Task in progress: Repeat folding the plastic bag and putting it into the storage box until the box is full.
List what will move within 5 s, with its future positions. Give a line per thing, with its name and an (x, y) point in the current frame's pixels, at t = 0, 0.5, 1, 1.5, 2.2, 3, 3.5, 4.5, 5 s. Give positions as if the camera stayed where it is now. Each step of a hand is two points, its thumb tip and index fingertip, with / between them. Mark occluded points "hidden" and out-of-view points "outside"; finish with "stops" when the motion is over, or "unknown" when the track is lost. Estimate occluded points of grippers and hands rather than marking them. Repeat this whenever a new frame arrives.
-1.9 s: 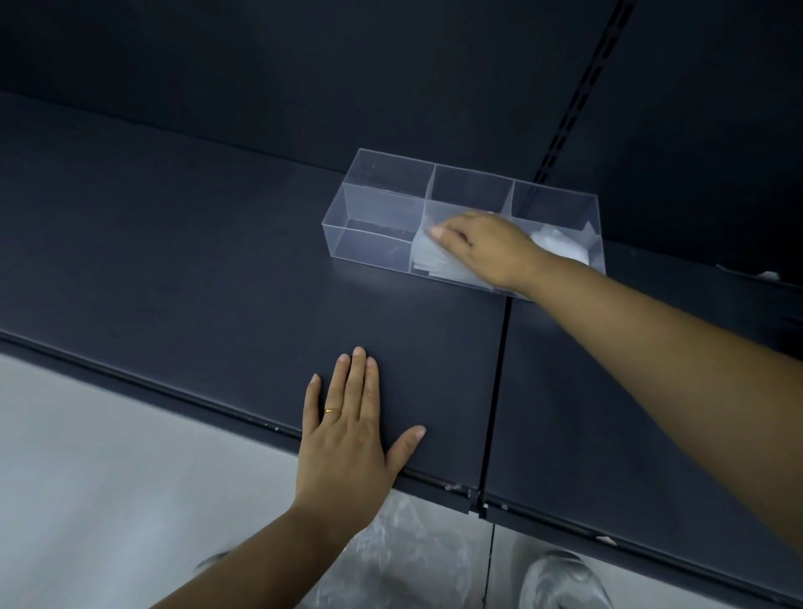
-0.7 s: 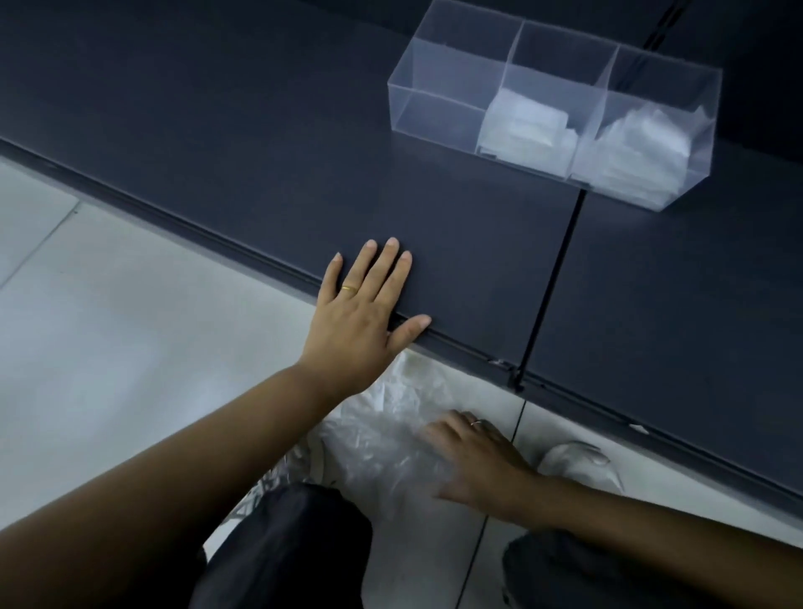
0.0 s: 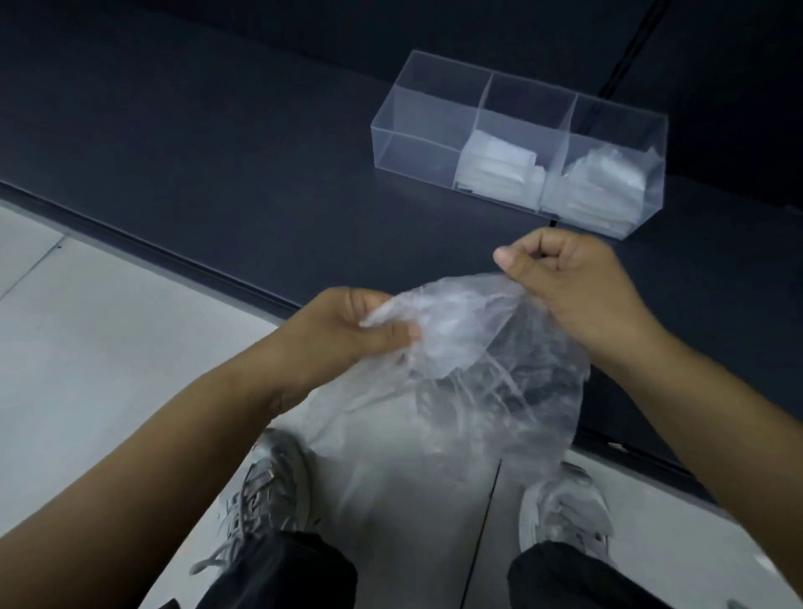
translucent plastic bag: (458, 370) (465, 347) (499, 317) (512, 325) (463, 328) (414, 296) (436, 245) (445, 268) (450, 277)
left hand: (427, 331)/(422, 341) (448, 268)/(435, 320) (446, 258)/(382, 199) (444, 291)/(417, 309) (504, 239)/(495, 253) (358, 199)/(365, 215) (354, 185)/(357, 195) (343, 280)/(348, 288) (380, 325)/(383, 329)
right hand: (492, 246)/(503, 267) (482, 286)/(489, 273) (587, 231)/(584, 238) (614, 211)/(609, 208) (529, 247)/(529, 262) (539, 316)/(545, 323) (652, 188)/(667, 170) (624, 318)/(630, 325) (633, 329)/(628, 322)

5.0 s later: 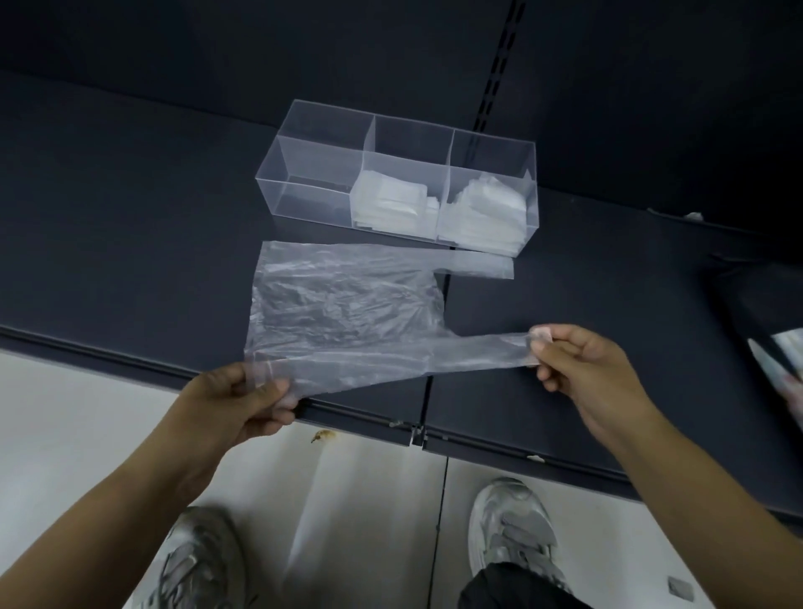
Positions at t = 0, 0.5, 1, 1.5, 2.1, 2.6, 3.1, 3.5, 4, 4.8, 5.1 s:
translucent plastic bag: (358, 316) (401, 345) (387, 346) (390, 346) (361, 356) (373, 331) (378, 332) (366, 330) (371, 335) (382, 331) (384, 327)
left hand: (286, 380)/(292, 383) (303, 384)/(271, 366) (345, 338)/(321, 283) (327, 476)/(331, 400) (254, 430)/(269, 431) (279, 296)/(266, 319) (355, 349)/(328, 291) (352, 355)/(329, 293) (288, 344)/(252, 289) (369, 374)/(374, 365) (314, 343)/(319, 350)
right hand: (532, 342)/(527, 336) (594, 348)/(607, 340) (403, 312)/(417, 266) (392, 397)/(406, 328) (515, 406)/(514, 417) (514, 296)/(526, 311) (502, 284)/(509, 261) (369, 334)/(379, 285) (453, 354)/(454, 315) (404, 416)/(404, 316) (435, 339)/(429, 342)

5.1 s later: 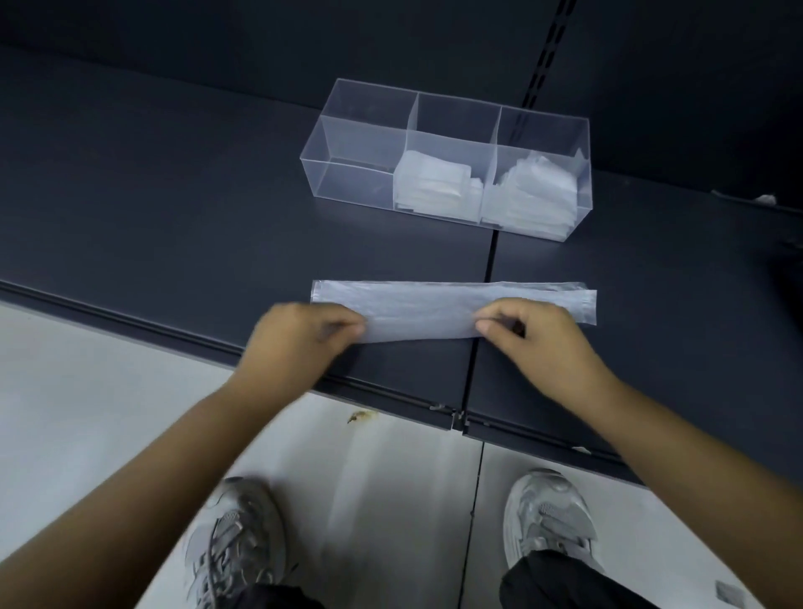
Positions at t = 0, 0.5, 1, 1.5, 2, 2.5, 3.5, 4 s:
translucent plastic bag: (427, 310) (432, 301) (448, 300) (446, 303) (462, 329) (484, 338) (446, 336) (446, 325)
left hand: (357, 323)/(362, 330) (344, 290)/(348, 267) (408, 358)/(395, 301) (410, 355)/(395, 298) (431, 363)/(414, 299) (571, 355)/(603, 347) (496, 426)/(486, 357) (437, 313)/(453, 318)
right hand: (478, 323)/(472, 327) (487, 286)/(490, 296) (396, 351)/(398, 296) (564, 289)/(562, 266) (582, 363)/(587, 353) (618, 272)/(562, 281) (498, 356)/(495, 350) (465, 351)/(464, 327)

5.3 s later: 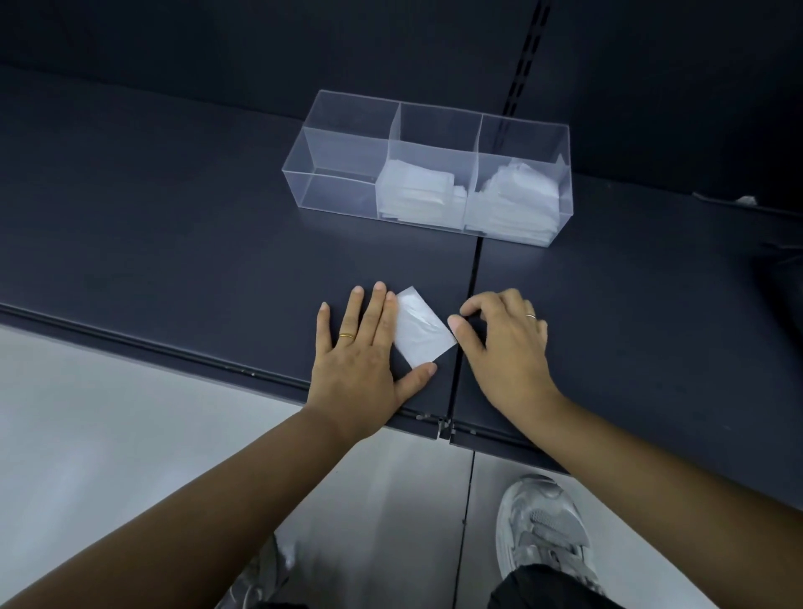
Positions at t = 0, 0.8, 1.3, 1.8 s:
translucent plastic bag: (420, 329) (416, 250) (428, 177) (412, 162)
left hand: (431, 357)/(387, 292) (393, 241)/(390, 249) (376, 202)/(360, 162) (379, 223)/(359, 165)
right hand: (450, 319)/(461, 314) (434, 240)/(440, 226) (461, 172)/(459, 175) (405, 166)/(410, 158)

